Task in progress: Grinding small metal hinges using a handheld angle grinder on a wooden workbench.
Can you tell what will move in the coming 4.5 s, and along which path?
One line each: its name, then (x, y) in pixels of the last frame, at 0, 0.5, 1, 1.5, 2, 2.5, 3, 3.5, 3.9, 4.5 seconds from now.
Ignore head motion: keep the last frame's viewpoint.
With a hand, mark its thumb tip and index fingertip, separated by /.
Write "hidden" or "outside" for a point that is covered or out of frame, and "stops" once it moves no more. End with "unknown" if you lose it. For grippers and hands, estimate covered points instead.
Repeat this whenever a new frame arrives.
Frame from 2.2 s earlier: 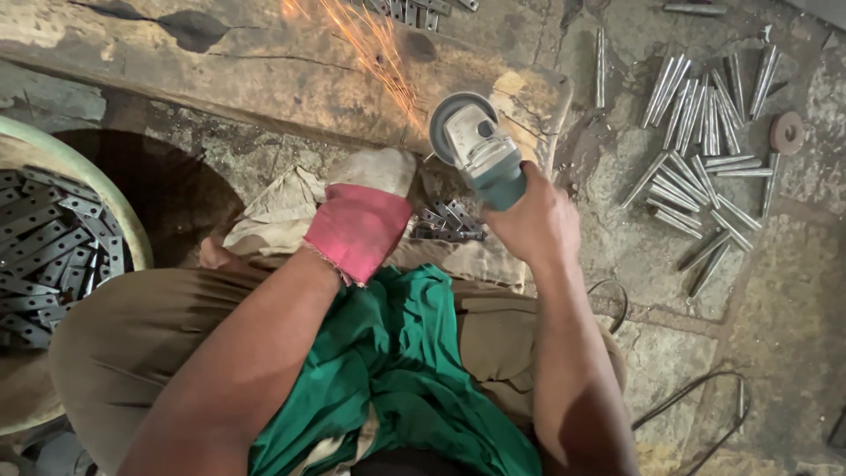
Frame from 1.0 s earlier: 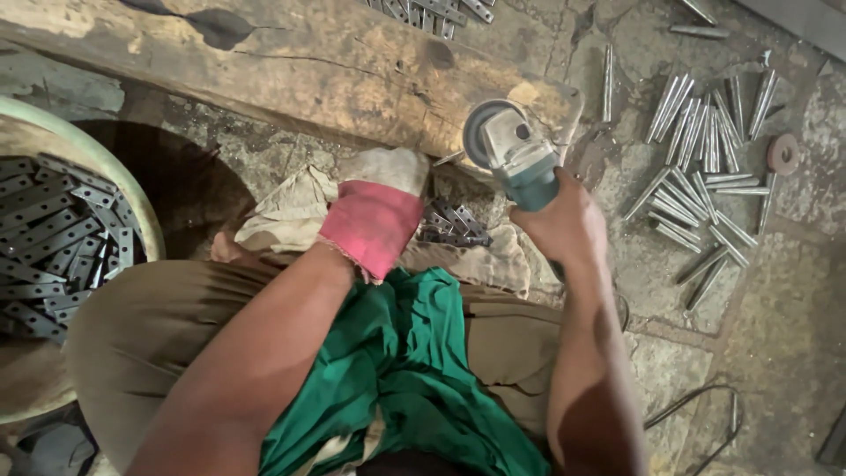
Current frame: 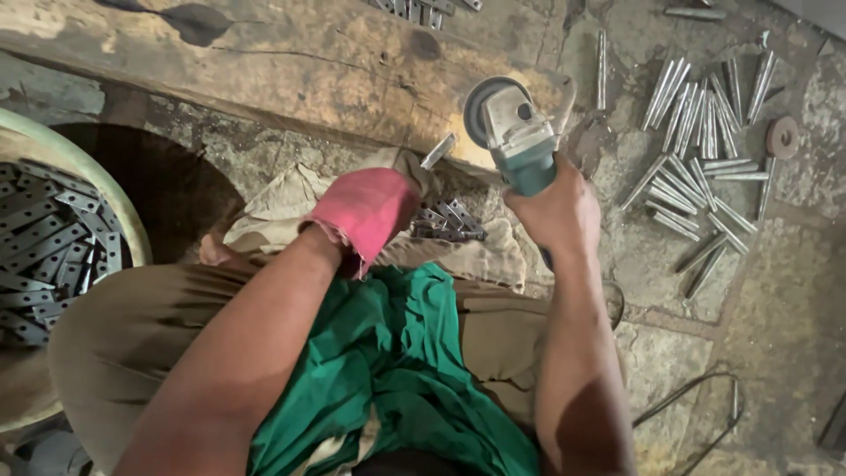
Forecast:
teal and silver angle grinder: (521, 144) (502, 141) (516, 147) (499, 156) (497, 158) (500, 150) (499, 146) (505, 142) (509, 143) (500, 146)
left hand: (396, 214)/(393, 217) (390, 201)/(398, 202) (399, 182)/(398, 170) (401, 187)/(403, 182) (384, 235)/(383, 234) (380, 242)/(381, 238) (397, 201)/(400, 191) (407, 190)/(407, 187) (398, 217)/(397, 222) (404, 215)/(397, 218)
right hand: (508, 194)/(544, 161) (495, 198)/(532, 159) (508, 196)/(545, 159) (498, 210)/(537, 163) (509, 212)/(538, 171) (507, 201)/(532, 165) (494, 201)/(529, 162) (496, 194)/(530, 161) (505, 195)/(540, 160) (492, 203)/(533, 162)

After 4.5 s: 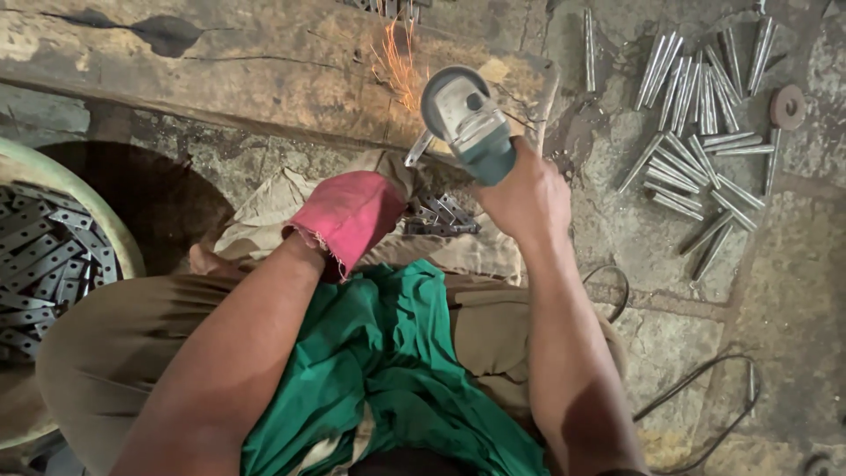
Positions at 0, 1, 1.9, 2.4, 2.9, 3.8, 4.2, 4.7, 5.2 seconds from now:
teal and silver angle grinder: (477, 132) (496, 139) (463, 150) (468, 153) (472, 150) (520, 165) (505, 167) (497, 165) (488, 168)
small metal hinge plate: (419, 147) (427, 153) (410, 159) (415, 160) (417, 158) (411, 145) (406, 149) (401, 147) (397, 141)
left hand: (386, 209)/(380, 213) (384, 193)/(390, 184) (386, 194)/(392, 183) (386, 194)/(391, 182) (387, 189)/(392, 181) (372, 196)/(377, 191) (365, 225)/(376, 215) (365, 230)/(377, 213) (360, 213)/(368, 200)
right hand: (474, 190)/(513, 146) (496, 197)/(527, 155) (472, 206)/(501, 164) (479, 206)/(506, 163) (478, 202)/(509, 161) (516, 216)/(529, 174) (501, 218)/(517, 185) (498, 217)/(512, 185) (491, 214)/(507, 180)

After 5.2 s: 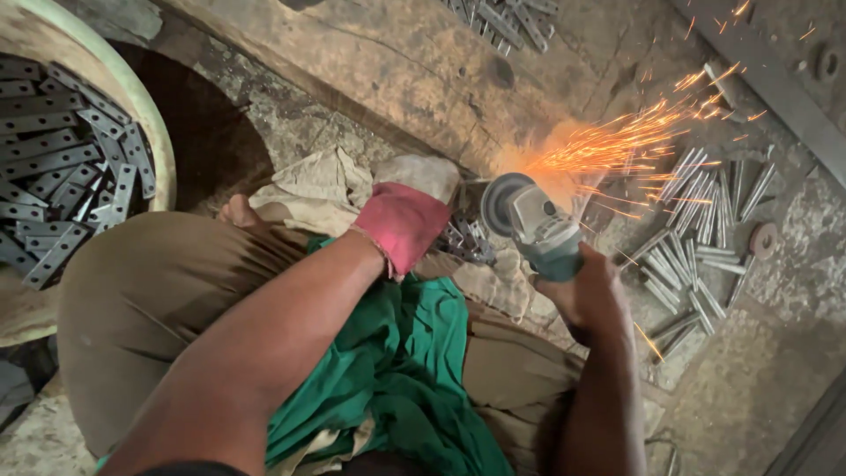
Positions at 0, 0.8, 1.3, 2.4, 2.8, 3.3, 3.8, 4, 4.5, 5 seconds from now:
teal and silver angle grinder: (547, 238) (554, 232) (557, 234) (554, 228) (579, 233) (561, 231) (561, 225) (567, 226) (548, 238) (571, 226)
left hand: (415, 232)/(424, 221) (405, 257)/(417, 234) (418, 240)/(423, 231) (423, 240)/(427, 231) (422, 250)/(428, 238) (423, 249)/(433, 235) (426, 239)/(432, 231) (427, 238)/(429, 230) (424, 248)/(431, 239) (402, 252)/(423, 235)
right hand: (536, 281)/(557, 254) (539, 279)/(562, 255) (541, 277)/(567, 253) (537, 278)/(559, 243) (554, 280)/(574, 258) (544, 279)/(559, 251) (542, 271)/(561, 240) (547, 272)/(564, 242) (541, 282)/(560, 253) (550, 269)/(573, 243)

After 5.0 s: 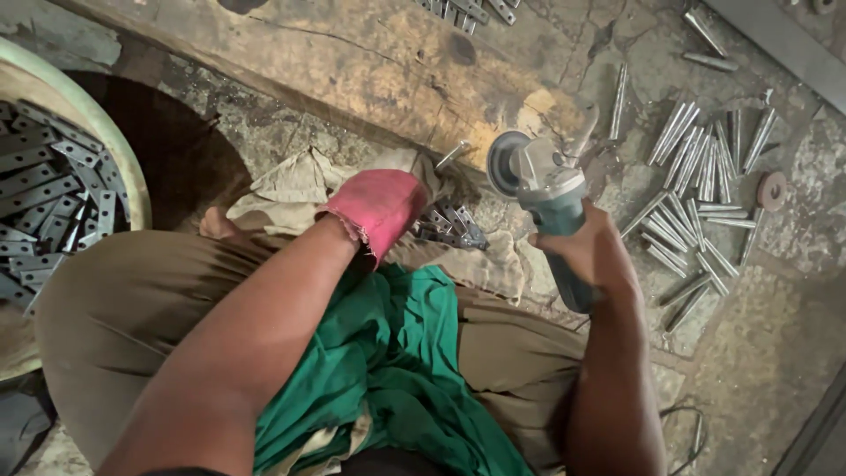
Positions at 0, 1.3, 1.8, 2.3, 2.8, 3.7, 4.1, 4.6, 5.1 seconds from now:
teal and silver angle grinder: (551, 193) (529, 183) (544, 185) (551, 188) (551, 190) (529, 190) (541, 208) (522, 200) (525, 200)
left hand: (376, 243)/(395, 223) (384, 239)/(399, 223) (404, 212)/(403, 208) (405, 212)/(419, 211) (392, 216)/(395, 216) (398, 231)/(401, 227) (393, 234)/(401, 223) (414, 216)/(409, 218) (408, 229)/(408, 224)
right hand: (533, 240)/(557, 211) (518, 231)/(534, 206) (530, 231)/(557, 207) (533, 239)/(562, 212) (532, 239)/(558, 210) (520, 240)/(539, 217) (533, 260)/(554, 227) (519, 250)/(533, 215) (521, 251)/(535, 219)

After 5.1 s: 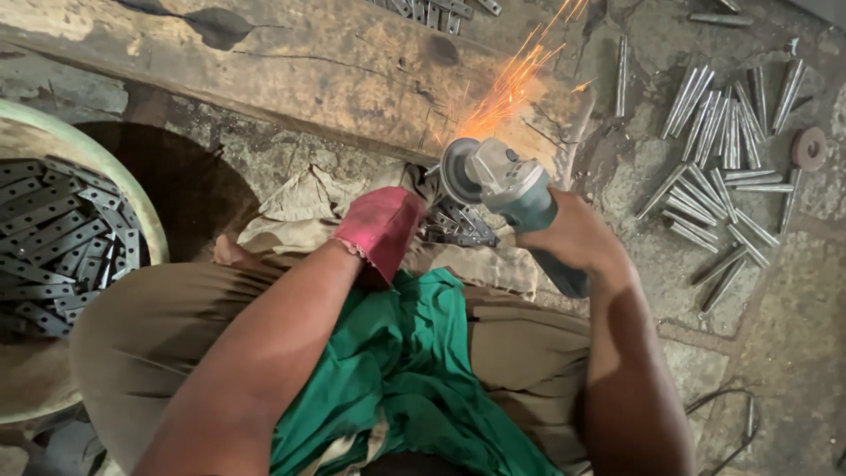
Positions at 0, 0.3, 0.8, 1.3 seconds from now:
teal and silver angle grinder: (517, 190) (544, 187) (532, 187) (520, 183)
left hand: (405, 235)/(404, 230) (406, 224)/(405, 226) (414, 217)/(412, 218) (416, 195)/(406, 193)
right hand: (518, 242)/(530, 207) (531, 242)/(543, 219) (518, 233)/(531, 199) (504, 226)/(529, 199)

